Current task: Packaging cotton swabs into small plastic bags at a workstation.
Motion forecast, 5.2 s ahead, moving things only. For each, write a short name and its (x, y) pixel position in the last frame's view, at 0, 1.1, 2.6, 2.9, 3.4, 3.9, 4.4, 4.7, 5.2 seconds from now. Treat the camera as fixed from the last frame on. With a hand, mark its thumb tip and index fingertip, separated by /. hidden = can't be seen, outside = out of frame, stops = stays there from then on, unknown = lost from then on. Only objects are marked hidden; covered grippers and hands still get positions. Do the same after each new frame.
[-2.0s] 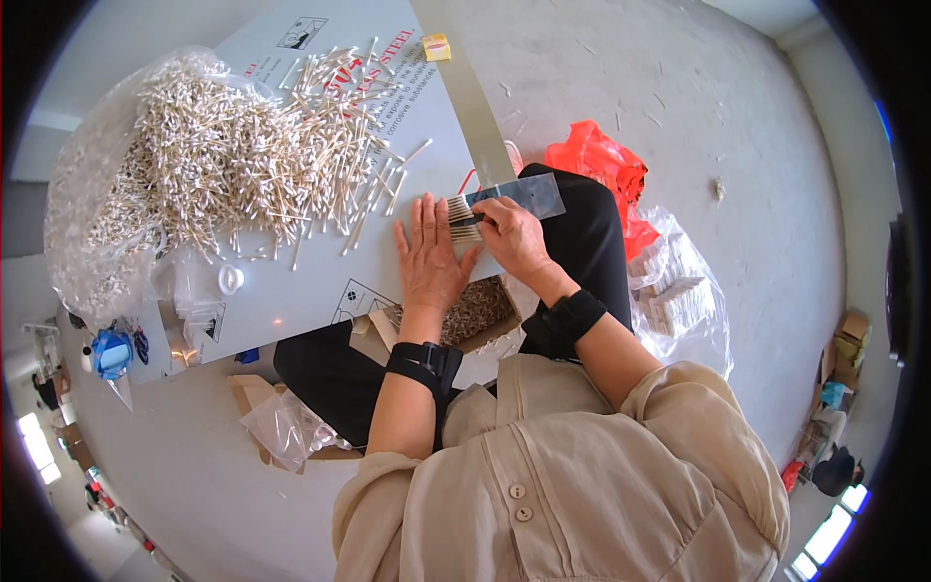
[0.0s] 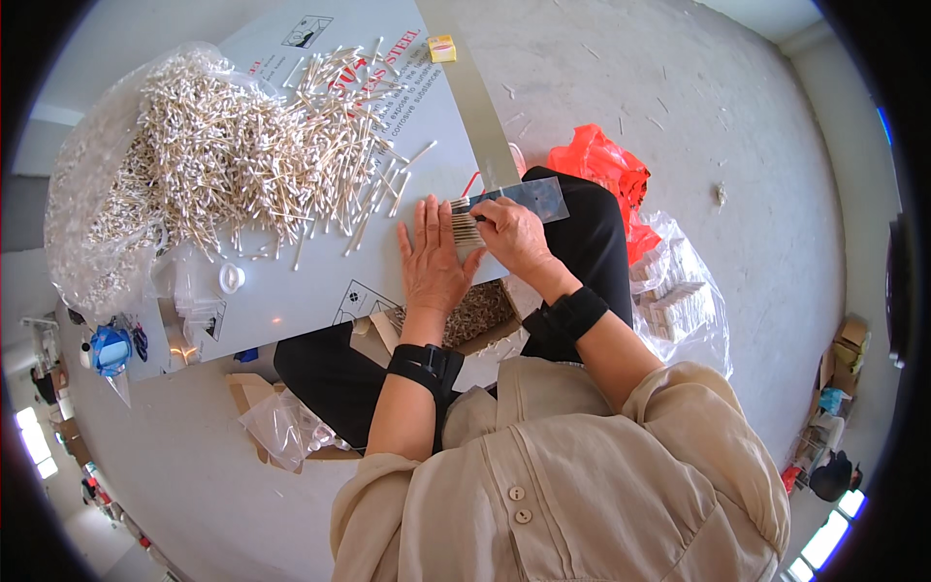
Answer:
bundle of cotton swabs: (464, 227) (470, 220) (465, 226) (470, 222) (471, 217) (482, 213) (486, 212) stops
small clear plastic bag: (529, 204) (529, 204) (527, 204) (533, 200) (536, 199) (545, 196) stops
left hand: (480, 248)/(442, 202) (450, 207)/(431, 181) (467, 246)/(440, 202) (469, 246)/(443, 200) (481, 240)/(456, 195) unknown
right hand: (484, 224)/(477, 209) (495, 196)/(487, 176) (486, 241)/(470, 205) (490, 228)/(482, 204) (496, 216)/(499, 216) (508, 204)/(511, 198) (502, 208)/(512, 205) stops

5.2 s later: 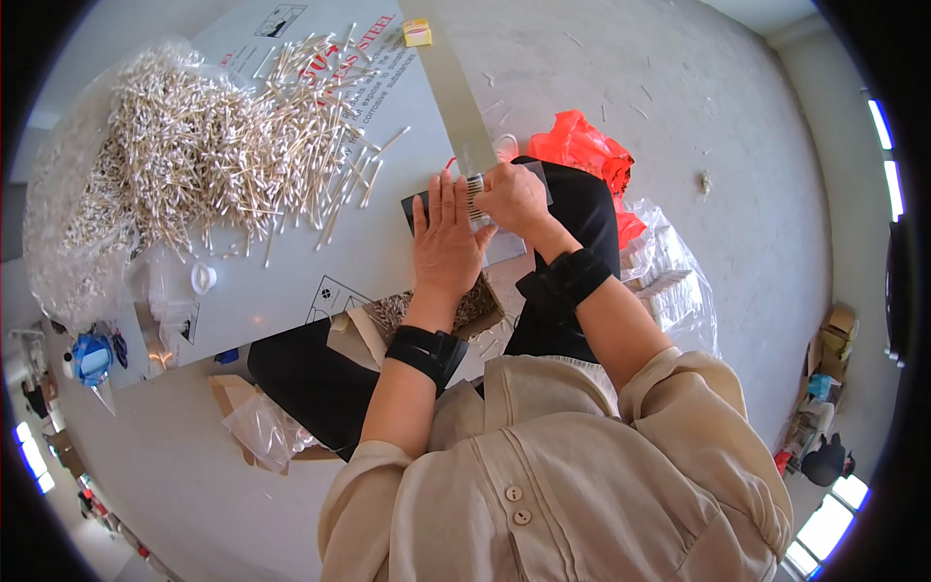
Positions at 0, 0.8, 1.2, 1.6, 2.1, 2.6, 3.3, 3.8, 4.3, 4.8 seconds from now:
small clear plastic bag: (529, 182) (529, 179) (528, 177) (528, 173) (530, 176) (530, 176) (531, 176) (531, 176) (510, 186) (512, 186)
left hand: (490, 225)/(459, 178) (492, 218)/(461, 174) (478, 215)/(459, 173) (472, 210)/(459, 169) (469, 231)/(467, 212) (463, 227)/(461, 223) (466, 212)/(465, 206) (461, 213)/(466, 208) (461, 216)/(462, 214) (468, 210)/(467, 209)

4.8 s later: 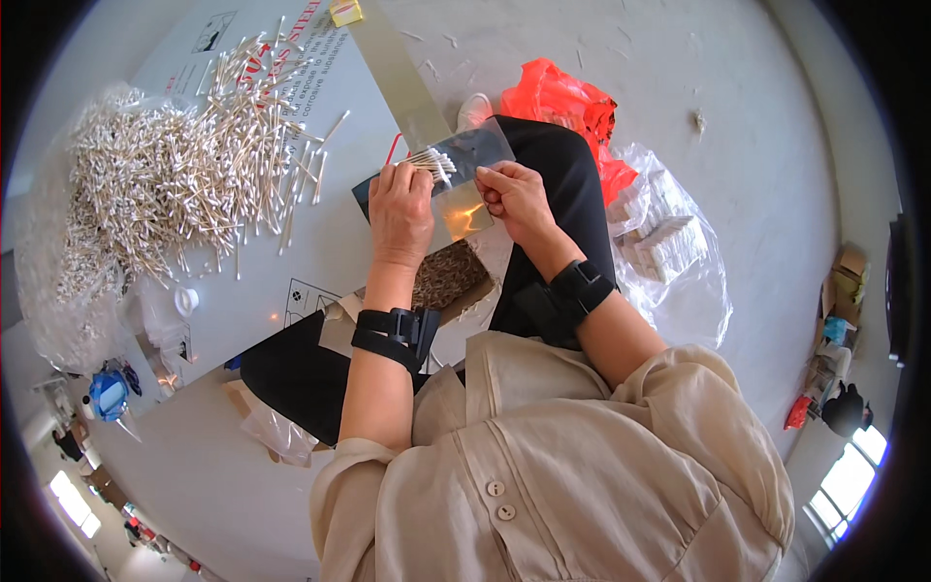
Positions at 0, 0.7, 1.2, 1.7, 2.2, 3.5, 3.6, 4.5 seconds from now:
left hand: (427, 184)/(426, 184) (419, 183)/(416, 183) (424, 184)/(423, 183) (422, 188)/(424, 185) (421, 191)/(420, 192) (426, 191)/(402, 149) (421, 198)/(408, 159) (412, 194)/(408, 173)

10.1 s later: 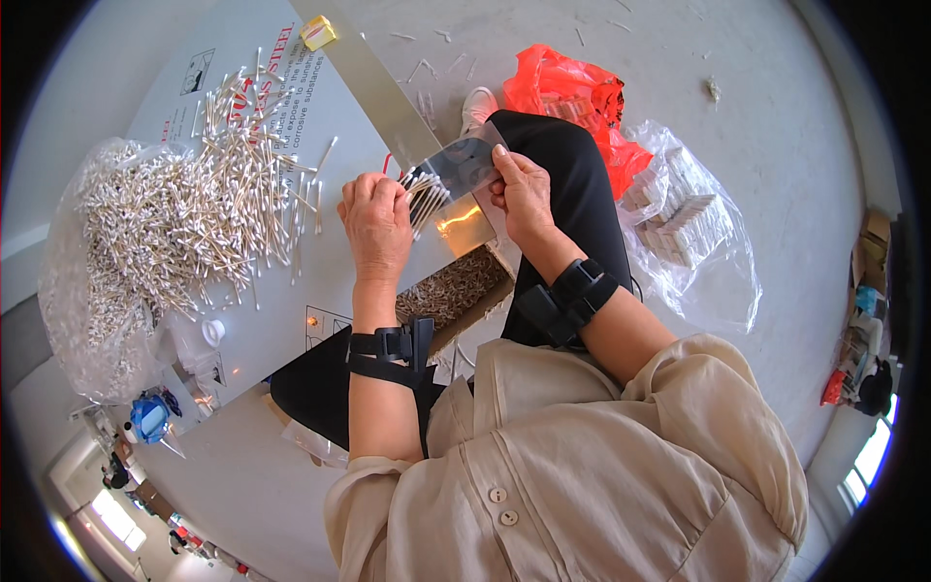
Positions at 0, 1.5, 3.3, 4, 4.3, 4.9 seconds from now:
left hand: (406, 197)/(400, 194) (391, 199)/(392, 191) (419, 227)/(407, 224) (415, 209)/(379, 192) (458, 207)/(395, 181) (450, 220)/(412, 168)

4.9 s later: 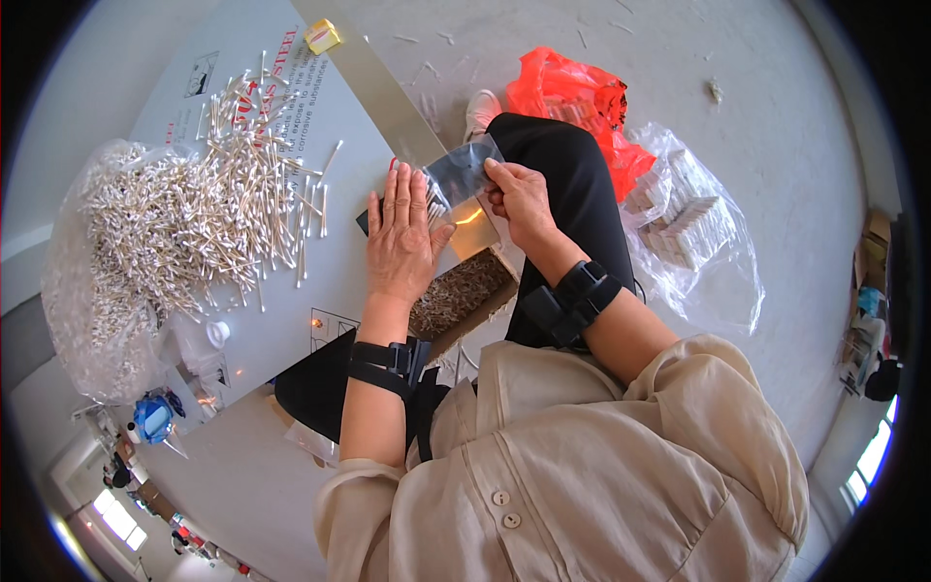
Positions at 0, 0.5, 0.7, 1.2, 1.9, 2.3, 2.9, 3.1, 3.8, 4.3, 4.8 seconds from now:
small clear plastic bag: (464, 170) (468, 167) (467, 166) (471, 167) (489, 155) (487, 153) (487, 157) (491, 155) (487, 151) stops
right hand: (486, 158)/(485, 180) (484, 157)/(487, 177) (474, 158)/(482, 173) (476, 158)/(486, 152) (439, 181)/(436, 176) (444, 186)/(452, 183) (452, 181)/(462, 179) (446, 182)/(459, 179) stops

